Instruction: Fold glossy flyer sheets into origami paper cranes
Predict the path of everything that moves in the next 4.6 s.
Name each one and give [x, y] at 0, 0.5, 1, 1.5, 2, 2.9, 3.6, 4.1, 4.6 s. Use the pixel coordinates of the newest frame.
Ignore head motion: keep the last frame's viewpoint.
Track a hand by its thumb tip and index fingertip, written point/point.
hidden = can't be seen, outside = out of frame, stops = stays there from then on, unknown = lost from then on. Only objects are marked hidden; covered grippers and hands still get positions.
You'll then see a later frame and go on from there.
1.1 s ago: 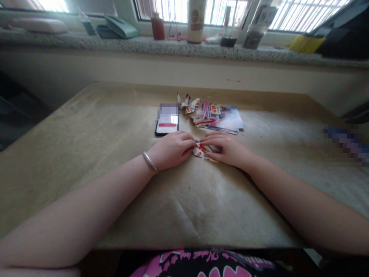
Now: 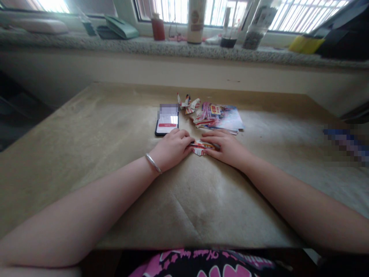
left hand: [193, 148]/[194, 143] [192, 147]/[195, 142] [193, 148]/[199, 143] [192, 149]/[199, 142] [194, 142]/[196, 144] [192, 149]/[196, 151] [197, 155]/[201, 155] [193, 148]/[197, 147] [194, 150]/[199, 148]
right hand: [204, 150]/[200, 142] [205, 151]/[201, 141] [206, 149]/[203, 140] [205, 148]/[205, 146] [210, 145]/[209, 146] [210, 149]/[203, 149] [208, 144]/[205, 143] [205, 149]/[208, 141] [203, 148]/[204, 136]

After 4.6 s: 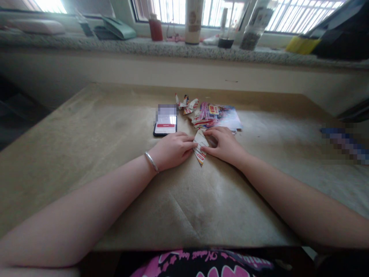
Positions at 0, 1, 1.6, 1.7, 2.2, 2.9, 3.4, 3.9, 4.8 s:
left hand: [192, 150]/[198, 148] [192, 148]/[196, 136] [192, 146]/[193, 147] [193, 146]/[193, 148] [192, 147]/[194, 149] [191, 149]/[192, 151] [188, 151]/[192, 151] [189, 153]/[192, 152] [193, 155]/[202, 150]
right hand: [201, 148]/[202, 136] [204, 149]/[206, 148] [203, 147]/[202, 147] [204, 147]/[201, 148] [205, 148]/[199, 149] [207, 150]/[201, 152] [208, 152]/[205, 154] [208, 151]/[207, 152] [207, 151]/[202, 142]

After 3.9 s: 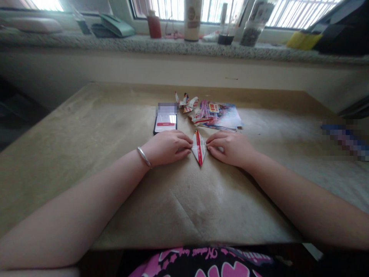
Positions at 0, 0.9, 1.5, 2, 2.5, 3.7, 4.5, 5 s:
left hand: [190, 151]/[192, 151] [194, 153]/[202, 148] [195, 150]/[196, 152] [194, 149]/[192, 149] [191, 149]/[191, 149] [195, 149]/[189, 150] [192, 150]/[194, 148] [190, 152]/[196, 148]
right hand: [209, 149]/[207, 150] [207, 149]/[202, 140] [208, 149]/[205, 149] [205, 150]/[201, 148] [202, 151]/[204, 150] [204, 149]/[202, 151] [203, 147]/[204, 150] [204, 147]/[203, 147]

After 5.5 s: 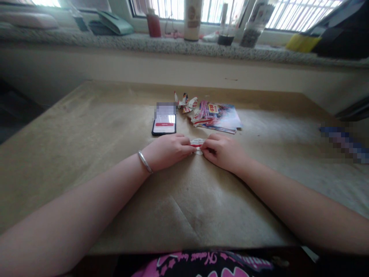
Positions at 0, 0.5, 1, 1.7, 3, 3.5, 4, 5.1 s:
left hand: [191, 153]/[194, 150] [192, 152]/[196, 150] [193, 152]/[197, 150] [191, 153]/[195, 152] [189, 155]/[199, 151] [185, 152]/[191, 154] [187, 156]/[186, 156] [191, 153]/[198, 149]
right hand: [204, 150]/[203, 151] [204, 149]/[204, 151] [204, 149]/[204, 151] [207, 151]/[203, 152] [213, 151]/[208, 154] stops

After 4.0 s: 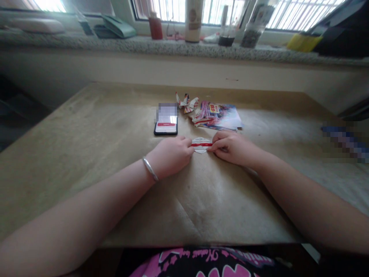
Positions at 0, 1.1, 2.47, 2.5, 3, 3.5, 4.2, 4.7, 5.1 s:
left hand: [188, 155]/[187, 155] [192, 152]/[199, 148] [194, 152]/[200, 147] [194, 152]/[200, 147] [191, 152]/[190, 153] [193, 150]/[192, 150] [195, 150]/[191, 151] [192, 150]/[195, 149] [192, 153]/[196, 150]
right hand: [214, 151]/[208, 153] [214, 148]/[208, 148] [205, 155]/[202, 151] [205, 155]/[202, 151] [204, 154]/[198, 151] [203, 154]/[202, 152] [202, 152]/[202, 151] [202, 147]/[201, 149] [204, 149]/[204, 149]

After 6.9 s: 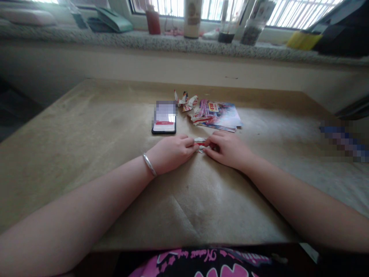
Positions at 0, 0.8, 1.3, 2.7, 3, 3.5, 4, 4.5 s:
left hand: [193, 153]/[196, 149] [193, 154]/[196, 150] [192, 153]/[197, 151] [192, 152]/[200, 150] [190, 152]/[197, 151] [186, 152]/[191, 154] stops
right hand: [205, 148]/[208, 149] [203, 146]/[207, 149] [205, 147]/[206, 149] [208, 149]/[203, 151] [208, 149]/[202, 152] [215, 149]/[208, 152] [214, 150]/[210, 151] [217, 149]/[211, 152]

